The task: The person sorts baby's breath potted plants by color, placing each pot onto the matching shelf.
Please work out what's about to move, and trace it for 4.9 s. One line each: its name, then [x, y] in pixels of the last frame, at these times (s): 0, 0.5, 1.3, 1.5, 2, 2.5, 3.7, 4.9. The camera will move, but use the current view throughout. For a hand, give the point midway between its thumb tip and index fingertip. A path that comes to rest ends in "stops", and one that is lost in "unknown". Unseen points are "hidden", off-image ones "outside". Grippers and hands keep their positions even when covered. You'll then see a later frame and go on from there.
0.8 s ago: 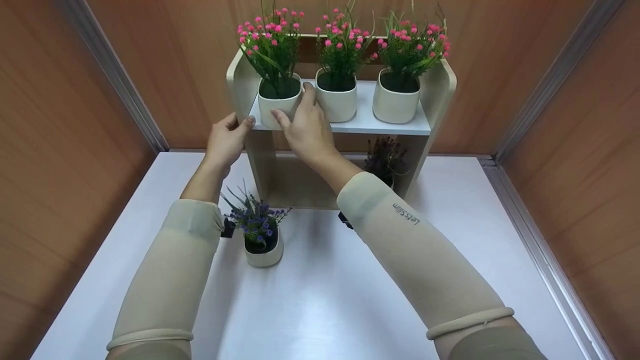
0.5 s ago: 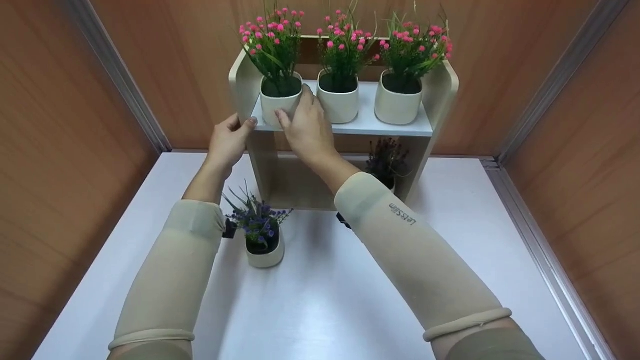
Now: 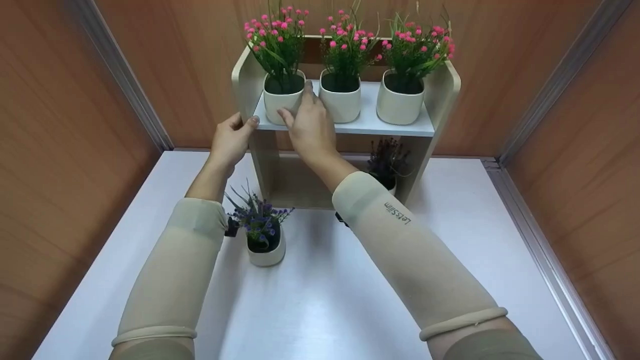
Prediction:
white pot with purple flowers: [264, 236] [264, 236] [264, 236] [264, 236] [264, 236] [264, 236] [272, 230] [309, 201]
right hand: [289, 96] [296, 103] [392, 106] [432, 99] [429, 106] [426, 113] [426, 112] [423, 119]

